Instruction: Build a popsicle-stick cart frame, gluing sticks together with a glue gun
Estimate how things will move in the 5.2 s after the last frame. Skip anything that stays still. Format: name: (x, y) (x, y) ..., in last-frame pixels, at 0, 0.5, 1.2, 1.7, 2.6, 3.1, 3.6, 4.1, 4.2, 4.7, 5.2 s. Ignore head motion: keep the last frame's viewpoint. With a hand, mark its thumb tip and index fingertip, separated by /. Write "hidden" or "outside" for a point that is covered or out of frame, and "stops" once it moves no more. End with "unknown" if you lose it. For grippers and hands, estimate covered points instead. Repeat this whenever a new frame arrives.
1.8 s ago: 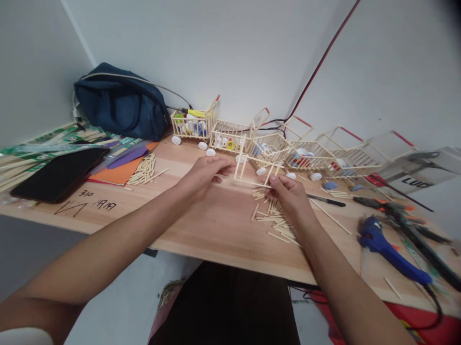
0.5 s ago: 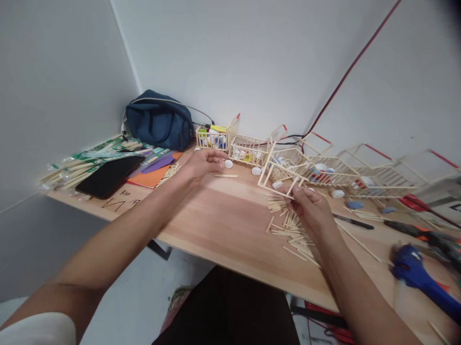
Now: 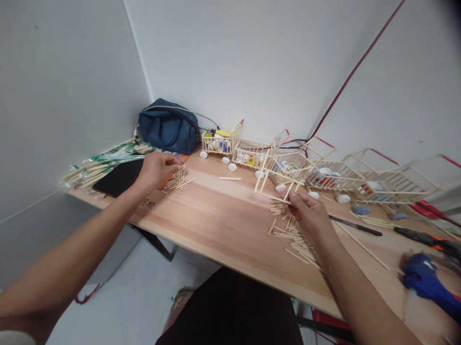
wooden stick cart side frame: (276, 183) (275, 186) (268, 188) (268, 189) (262, 195) (262, 195) (272, 186) (266, 188) stops
short wooden stick: hidden hidden hidden (246, 176) (246, 185) (243, 185) (241, 200) (239, 205) stops
left hand: (182, 167)/(181, 168) (184, 176)/(184, 177) (197, 166)/(197, 168) (250, 175)/(244, 178) (251, 189)/(245, 187) (246, 185)/(242, 184) (244, 193)/(244, 193) (252, 190)/(249, 190) (253, 189)/(249, 191) (252, 190)/(245, 192) (250, 190)/(245, 193)
right hand: (289, 192)/(283, 198) (288, 193)/(281, 200) (284, 192)/(277, 202) (283, 191)/(277, 202) (277, 195)/(276, 208) (277, 193)/(273, 205) (288, 189)/(281, 199) (282, 190)/(275, 200) stops

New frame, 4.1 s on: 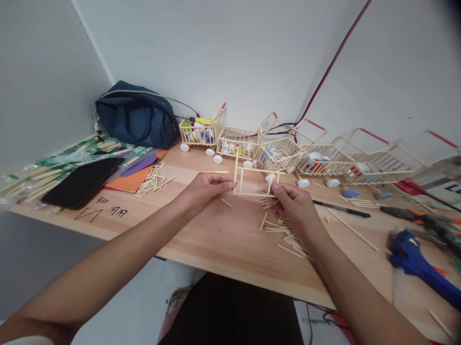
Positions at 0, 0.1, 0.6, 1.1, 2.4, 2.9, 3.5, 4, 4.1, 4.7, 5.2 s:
wooden stick cart side frame: (254, 182) (254, 182) (251, 184) (251, 184) (224, 149) (221, 148) (213, 145) (219, 151) (221, 153) (242, 172) (247, 183)
short wooden stick: (226, 202) (226, 202) (226, 202) (226, 202) (226, 202) (226, 202) (226, 202) (225, 200) (230, 197) (265, 179) (248, 181)
left hand: (238, 186)/(236, 186) (239, 185)/(235, 187) (238, 187)/(232, 188) (237, 186)/(232, 190) (207, 156)/(204, 159) (205, 156)/(202, 158) (199, 152)/(197, 154) (205, 156)/(200, 159) (208, 157)/(201, 161) (229, 175)/(223, 178) (240, 187)/(237, 190)
right hand: (272, 183)/(265, 193) (271, 183)/(264, 193) (268, 183)/(262, 194) (268, 184)/(262, 197) (263, 174)/(267, 153) (285, 176)/(277, 186) (324, 204)/(318, 196) (225, 204)/(225, 201) (225, 203)/(225, 203) (268, 183)/(266, 182) (256, 184)/(255, 187)

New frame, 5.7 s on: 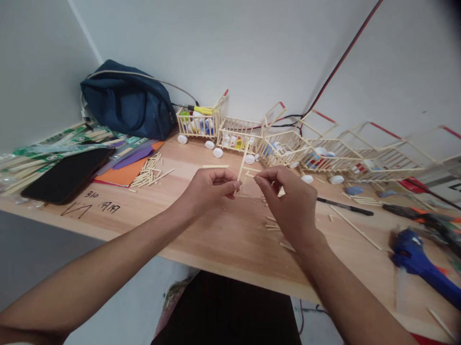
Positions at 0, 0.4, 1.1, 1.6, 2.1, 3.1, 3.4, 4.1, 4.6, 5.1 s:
wooden stick cart side frame: (251, 181) (252, 181) (252, 182) (253, 182) (252, 182) (253, 183) (254, 184) (257, 187) (257, 189) (257, 193)
short wooden stick: (251, 175) (253, 174) (257, 173) (257, 172) (255, 172) (254, 174) (255, 175) (260, 176) stops
right hand: (260, 177)/(258, 182) (261, 176)/(260, 180) (266, 174)/(265, 178) (267, 174)/(265, 178) (264, 176)/(261, 179) (262, 176)/(261, 181) (266, 175)/(262, 180) (268, 169)/(266, 175) (264, 165)/(268, 175) (261, 165)/(265, 176)

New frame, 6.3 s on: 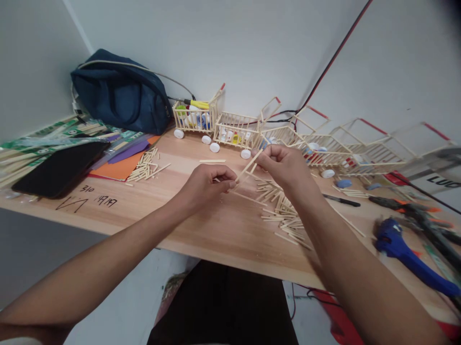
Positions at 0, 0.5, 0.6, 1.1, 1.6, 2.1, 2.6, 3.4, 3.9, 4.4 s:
wooden stick cart side frame: (252, 185) (252, 186) (252, 186) (252, 186) (247, 162) (248, 151) (261, 168) (260, 168) (239, 180) (200, 176)
short wooden stick: (254, 168) (251, 167) (250, 167) (247, 166) (309, 138) (258, 189) (244, 173) (240, 178) (249, 173) (241, 177)
left hand: (239, 184)/(236, 187) (237, 185)/(235, 187) (237, 184)/(235, 187) (236, 184)/(235, 186) (229, 166)/(223, 167) (225, 158)/(219, 158) (235, 169)/(230, 168) stops
right hand: (248, 152)/(262, 167) (240, 152)/(255, 168) (239, 153)/(253, 169) (235, 155)/(251, 165) (314, 129)/(314, 143) (259, 184)/(257, 186) (245, 172)/(245, 173) (240, 178)/(243, 179) (251, 172)/(250, 175) (249, 174)/(248, 177)

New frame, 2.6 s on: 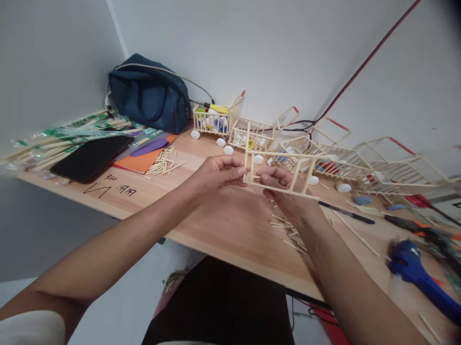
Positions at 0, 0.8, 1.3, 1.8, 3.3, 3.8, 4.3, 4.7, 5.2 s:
wooden stick cart side frame: (277, 172) (276, 173) (254, 182) (217, 175) (220, 179) (221, 179) (227, 182) (230, 186) (230, 182)
left hand: (251, 171)/(245, 171) (252, 172)/(246, 173) (250, 171)/(247, 170) (250, 172)/(246, 173) (252, 175)/(248, 175) (252, 175)/(248, 174) (255, 177)/(251, 177) (258, 182)/(254, 181) (254, 178)/(250, 177)
right hand: (259, 176)/(258, 177) (254, 181)/(255, 182) (266, 176)/(263, 179) (265, 178)/(262, 180) (264, 185)/(259, 189) (269, 185)/(264, 189) (275, 181)/(270, 185) (270, 183)/(265, 189) (267, 185)/(264, 190)

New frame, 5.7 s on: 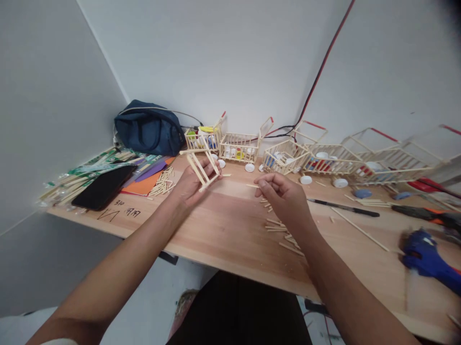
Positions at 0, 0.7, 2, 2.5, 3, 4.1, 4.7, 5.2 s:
wooden stick cart side frame: (203, 168) (241, 214) (265, 184) (254, 187) (253, 188) (250, 184) (238, 160) (236, 154)
left hand: (221, 166)/(217, 164) (219, 189)/(223, 191) (256, 180)/(252, 185) (252, 181)/(250, 188) (251, 181)/(249, 189) (243, 178)/(235, 180) (223, 162)/(222, 156) (222, 159)/(223, 149)
right hand: (259, 181)/(258, 186) (201, 165)/(200, 168) (281, 184)/(278, 195) (270, 191)/(267, 195) (268, 194)/(266, 196) (266, 189)/(266, 199) (251, 164)/(251, 174) (252, 160)/(253, 171)

